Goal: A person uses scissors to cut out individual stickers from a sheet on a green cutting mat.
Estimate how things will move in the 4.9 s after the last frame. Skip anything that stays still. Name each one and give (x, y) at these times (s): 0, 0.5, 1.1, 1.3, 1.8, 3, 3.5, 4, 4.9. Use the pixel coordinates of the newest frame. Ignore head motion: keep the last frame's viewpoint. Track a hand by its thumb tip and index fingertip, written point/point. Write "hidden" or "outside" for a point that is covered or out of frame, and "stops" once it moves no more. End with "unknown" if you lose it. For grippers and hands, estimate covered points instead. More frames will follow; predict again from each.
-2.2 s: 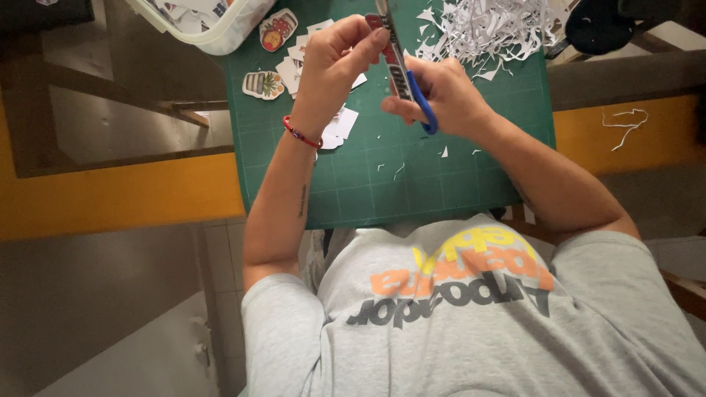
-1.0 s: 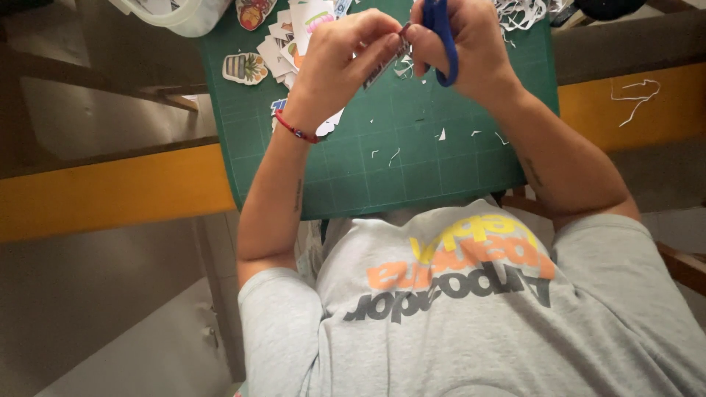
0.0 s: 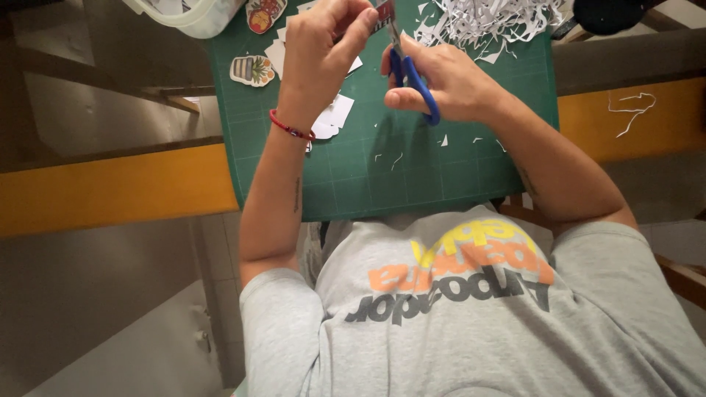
blue-handled scissors: (400, 56) (401, 56) (403, 55) (404, 56) (403, 51) (403, 47) (429, 25) outside (399, 54)
long red and black logo sticker: (379, 18) (381, 19) (380, 20) (378, 21) (382, 20) (380, 19) (387, 35) (405, 7) outside
left hand: (373, 13)/(371, 18) (375, 15)/(374, 17) (374, 13)/(374, 20) (373, 15)/(374, 22) (379, 17)/(380, 22) (375, 13)/(379, 19) (388, 28)/(386, 35) (402, 52)/outside (369, 5)/(373, 9)
right hand: (386, 99)/(388, 74) (387, 97)/(388, 72) (389, 95)/(391, 76) (392, 98)/(397, 79) (392, 93)/(389, 77) (387, 92)/(398, 82) (407, 63)/(405, 49) outside/(450, 10) (385, 99)/(385, 70)

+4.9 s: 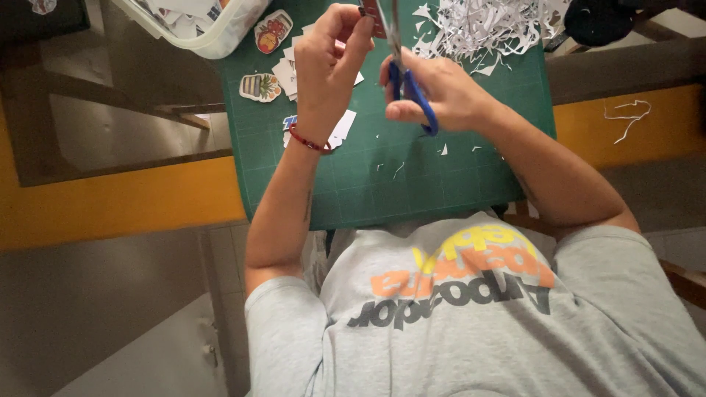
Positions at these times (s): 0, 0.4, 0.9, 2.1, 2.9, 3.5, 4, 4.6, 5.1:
left hand: (369, 24)/(373, 28) (371, 25)/(376, 28) (365, 23)/(371, 24) (375, 25)/(373, 34) (374, 26)/(375, 34) (374, 26)/(376, 39) (377, 29)/(377, 37) (378, 29)/(381, 39) (381, 34)/(384, 39)

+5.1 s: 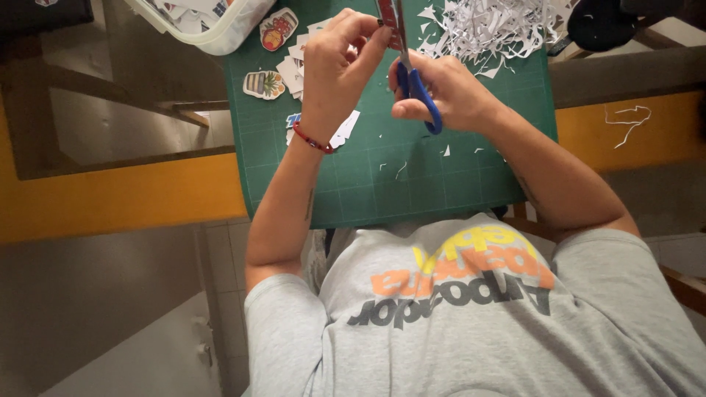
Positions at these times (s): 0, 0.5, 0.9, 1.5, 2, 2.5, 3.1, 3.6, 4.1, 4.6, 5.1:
long red and black logo sticker: (387, 18) (389, 18) (391, 20) (394, 19) (398, 17) (393, 23) (390, 50) (390, 49) (390, 48) (391, 39) (394, 42)
left hand: (388, 32)/(390, 38) (391, 33)/(392, 42) (392, 36)/(393, 44) (393, 37)/(393, 48) (395, 42)/(397, 33) (385, 33)/(391, 36) (385, 43)/(381, 54) (384, 44)/(374, 58) (386, 44)/(379, 56) (387, 45)/(387, 53) (381, 32)/(384, 36)
right hand: (392, 114)/(395, 89) (392, 110)/(397, 88) (391, 109)/(397, 86) (394, 107)/(401, 85) (393, 106)/(402, 83) (390, 112)/(399, 86) (399, 122)/(396, 90) (400, 123)/(397, 91) (402, 124)/(399, 93) (397, 119)/(400, 90) (405, 121)/(401, 93)

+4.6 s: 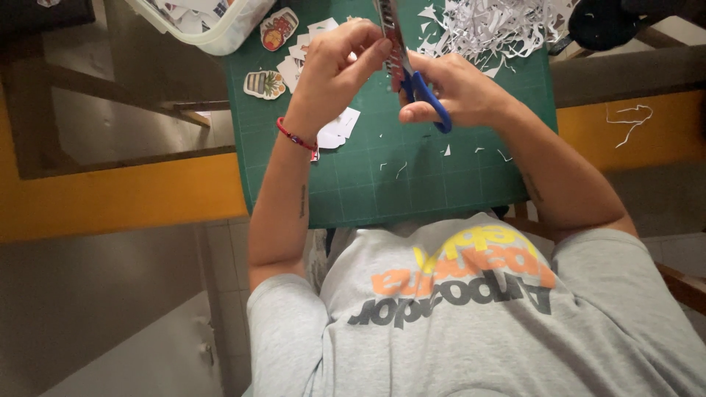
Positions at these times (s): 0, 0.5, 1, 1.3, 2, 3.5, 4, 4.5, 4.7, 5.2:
left hand: (387, 45)/(388, 53) (382, 33)/(385, 37) (388, 45)/(395, 42) (396, 45)/(397, 55) (386, 34)/(387, 46) (382, 29)/(385, 34) (388, 35)/(387, 47) (387, 38)/(388, 52) (389, 42)/(389, 55) (375, 31)/(386, 41)
right hand: (398, 119)/(400, 90) (405, 121)/(402, 93) (408, 120)/(400, 98) (413, 122)/(402, 101) (408, 119)/(401, 97) (401, 119)/(403, 98) stops

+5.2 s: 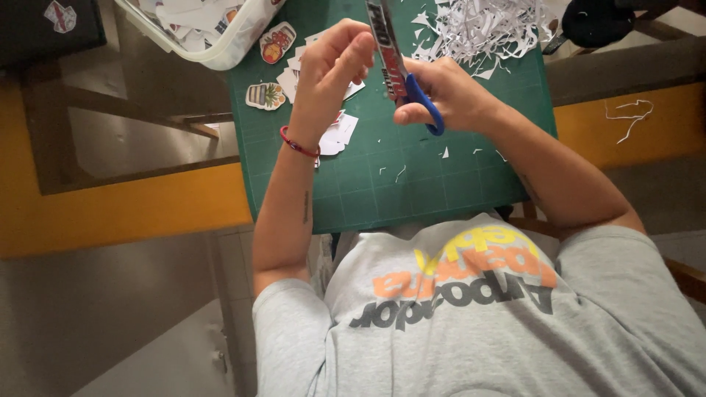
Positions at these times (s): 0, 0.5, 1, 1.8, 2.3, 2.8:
long red and black logo sticker: (387, 50) (388, 64) (391, 64) (393, 67) (396, 69) (398, 72)
left hand: (366, 41)/(379, 49) (378, 45)/(380, 52) (381, 44)/(382, 57) (382, 48)/(385, 61) (387, 49)/(389, 62) (392, 53)/(388, 71)
right hand: (395, 122)/(400, 99) (394, 124)/(393, 105) (390, 123)/(394, 101) (382, 117)/(395, 97) (382, 110)/(394, 95) (388, 107)/(393, 93)

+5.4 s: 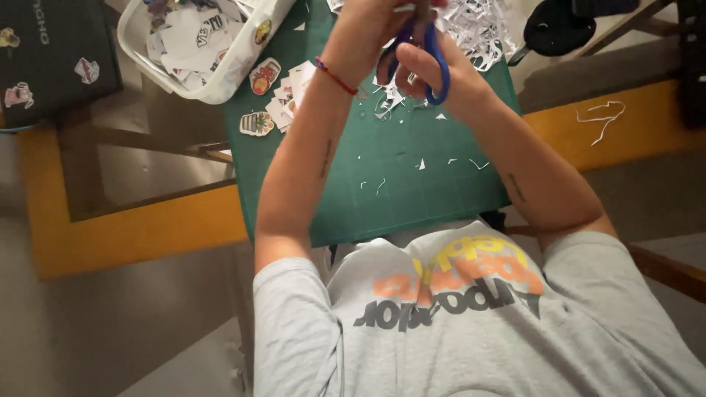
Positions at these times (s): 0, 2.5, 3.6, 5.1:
blue-handled scissors: (421, 24) (403, 66) (411, 53) (388, 70)
pink picture sticker with white border: hidden (343, 69) (352, 51) (351, 49)
left hand: outside (318, 78)/(310, 78) (335, 42)/(343, 46) (343, 45)/(345, 59)
right hand: (401, 53)/(388, 51) (399, 84)/(392, 85) (391, 69)/(387, 66) (376, 107)/(387, 103)

